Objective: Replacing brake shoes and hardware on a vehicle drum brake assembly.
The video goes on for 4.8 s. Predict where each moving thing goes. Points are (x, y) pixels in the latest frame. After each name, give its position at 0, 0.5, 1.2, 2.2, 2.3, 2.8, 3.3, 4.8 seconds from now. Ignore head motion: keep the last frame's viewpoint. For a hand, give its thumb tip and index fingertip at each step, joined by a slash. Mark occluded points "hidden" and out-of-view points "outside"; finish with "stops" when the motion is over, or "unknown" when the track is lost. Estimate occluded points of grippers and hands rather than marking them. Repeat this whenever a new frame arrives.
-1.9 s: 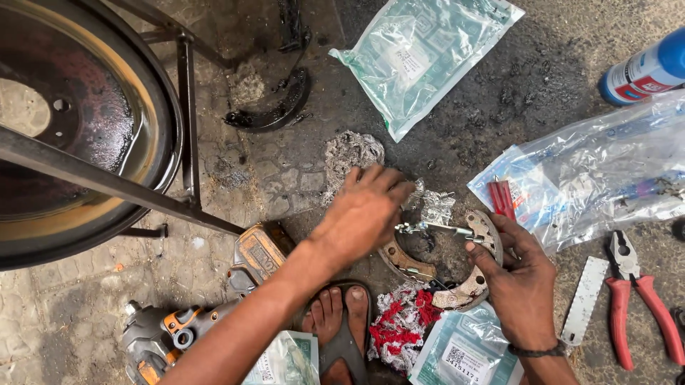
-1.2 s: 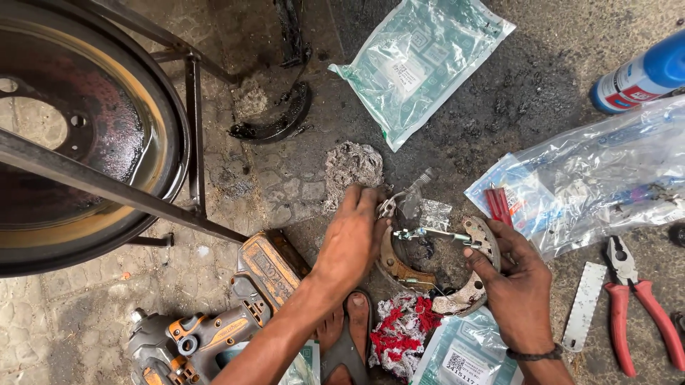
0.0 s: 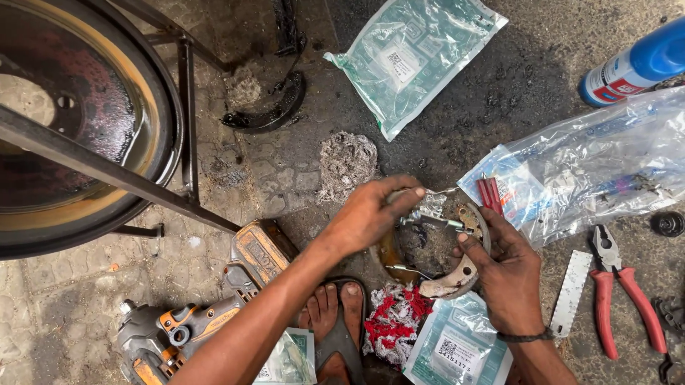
brake shoe pair with silver strut: (437, 248) (433, 251) (423, 264) (423, 258) (421, 257) (431, 246) (430, 248) (424, 260)
long silver return spring: (433, 194) (394, 175) (421, 213) (431, 222) (424, 222) (433, 217) (436, 221) (425, 231)
short silver return spring: (407, 268) (414, 272) hidden (411, 309) (409, 301) (405, 283) (403, 279) (414, 268)
left hand: (418, 196)/(421, 193) (375, 184)/(386, 190) (405, 210)/(413, 210) (417, 217)/(404, 211) (416, 207)/(399, 211) (393, 214)/(389, 209) (387, 226)/(379, 209) (399, 231)/(394, 209)
right hand: (464, 239)/(479, 211) (481, 239)/(485, 219) (477, 247)/(476, 216) (461, 244)/(466, 211) (456, 243)/(465, 210) (460, 238)/(475, 205) (465, 243)/(484, 211) (464, 246)/(466, 227)

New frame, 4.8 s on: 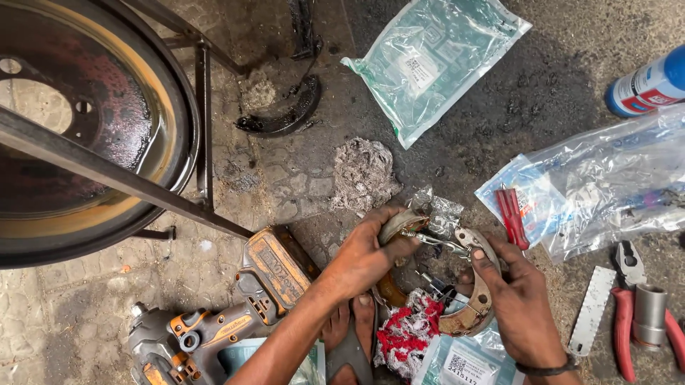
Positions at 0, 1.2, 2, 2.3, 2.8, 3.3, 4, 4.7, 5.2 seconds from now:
brake shoe pair with silver strut: (437, 272) (439, 274) (435, 251) (437, 250) (430, 251) (436, 249) (439, 256) (446, 256) (472, 255)
long silver return spring: (439, 242) (445, 253) (446, 230) (448, 231) (436, 227) (441, 230) (441, 229) (440, 232) (468, 249)
short silver return spring: (426, 279) (433, 282) (422, 288) (414, 281) (398, 283) (404, 284) (411, 285) (417, 287) hidden
left hand: (413, 242)/(408, 219) (429, 250)/(410, 236) (426, 220)/(417, 220) (429, 220)/(417, 222) (413, 214)/(408, 226) (420, 218)/(412, 231) (421, 220)/(411, 232) (447, 244)/(413, 211) (476, 261)/(438, 248)
right hand: (477, 258)/(480, 238) (469, 256)/(476, 244) (451, 280)/(453, 261) (428, 300)/(419, 277) (410, 296)/(409, 279) (407, 299)/(409, 287) (465, 247)/(476, 212) (472, 254)/(486, 214) (486, 256)/(512, 217)

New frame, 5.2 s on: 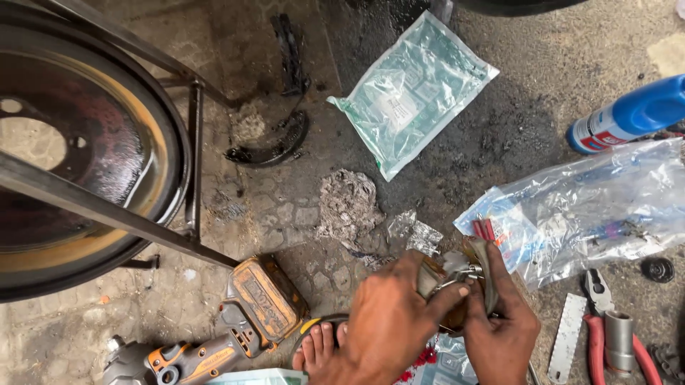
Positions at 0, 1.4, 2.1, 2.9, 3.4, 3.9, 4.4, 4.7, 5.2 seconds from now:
brake shoe pair with silver strut: (458, 284) (451, 313) (467, 305) (467, 309) (467, 303) (470, 308) (484, 317) (476, 315) (472, 316)
long silver return spring: (454, 279) (463, 298) (482, 301) (477, 312) (475, 310) (479, 316) (493, 336) (484, 332) (478, 335)
left hand: (461, 292)/(425, 278) (450, 317)/(448, 291) (463, 325)/(452, 310) (465, 343)/(465, 331) (468, 337)/(468, 332) (470, 358)/(473, 335) (484, 379)/(474, 338) (469, 374)/(468, 329) (457, 376)/(460, 303)
right hand: (472, 285)/(494, 248) (506, 282)/(494, 261) (492, 306)/(512, 259) (506, 311)/(510, 266) (509, 292)/(511, 268) (522, 294)/(513, 268) (521, 294)/(522, 270) (512, 294)/(511, 271) (508, 302)/(514, 275)

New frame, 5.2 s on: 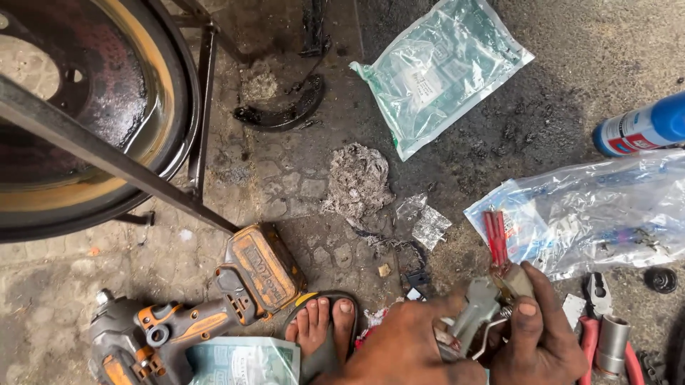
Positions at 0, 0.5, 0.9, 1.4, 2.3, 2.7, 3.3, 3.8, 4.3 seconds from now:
brake shoe pair with silver strut: (484, 310) (485, 311) (485, 302) (455, 302) (487, 306) (449, 323) (447, 317) (441, 282) (435, 278)
long silver return spring: (488, 329) (491, 331) (491, 309) (475, 278) (499, 300) (467, 285) (443, 275) (446, 250) (442, 252)
left hand: (469, 369)/(472, 297) (467, 368)/(465, 279) (480, 346)/(467, 266) (460, 293)/(456, 271) (479, 325)/(487, 296) (444, 295)/(455, 289) (429, 236)/(446, 277) (418, 234)/(420, 249) (409, 235)/(415, 246)
right hand: (522, 300)/(528, 273) (538, 300)/(527, 267) (530, 297)/(532, 265) (512, 281)/(507, 251) (543, 297)/(540, 269) (528, 274)/(498, 259) (514, 268)/(496, 248) (498, 256)/(493, 244) (423, 304)/(429, 285)

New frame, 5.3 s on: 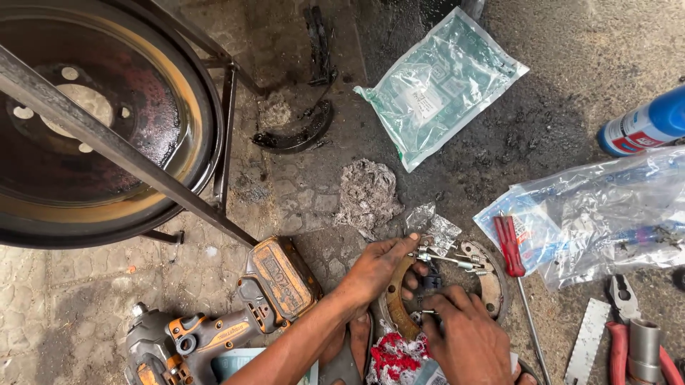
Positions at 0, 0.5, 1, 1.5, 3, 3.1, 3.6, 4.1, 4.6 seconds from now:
long silver return spring: (449, 260) (440, 253) (440, 256) (439, 256) (436, 270) (436, 268) (432, 268) (429, 265) (436, 256)
short silver return spring: (427, 311) (417, 311) (411, 309) (413, 310) hidden hidden hidden hidden (416, 309)
left hand: (413, 237)/(420, 255) (403, 231)/(415, 243) (402, 234)/(412, 249) (400, 234)/(412, 246) (403, 243)/(411, 251) (402, 244)/(411, 252) (397, 242)/(408, 245) (391, 240)/(402, 247) (397, 234)/(410, 245)
right hand: (428, 322)/(427, 302) (433, 322)/(427, 303) (424, 323)/(420, 306) (428, 326)/(422, 305) (409, 324)/(414, 313) (412, 327)/(414, 312) (416, 330)/(407, 312) (408, 342)/(405, 332) (490, 282)/(509, 257)

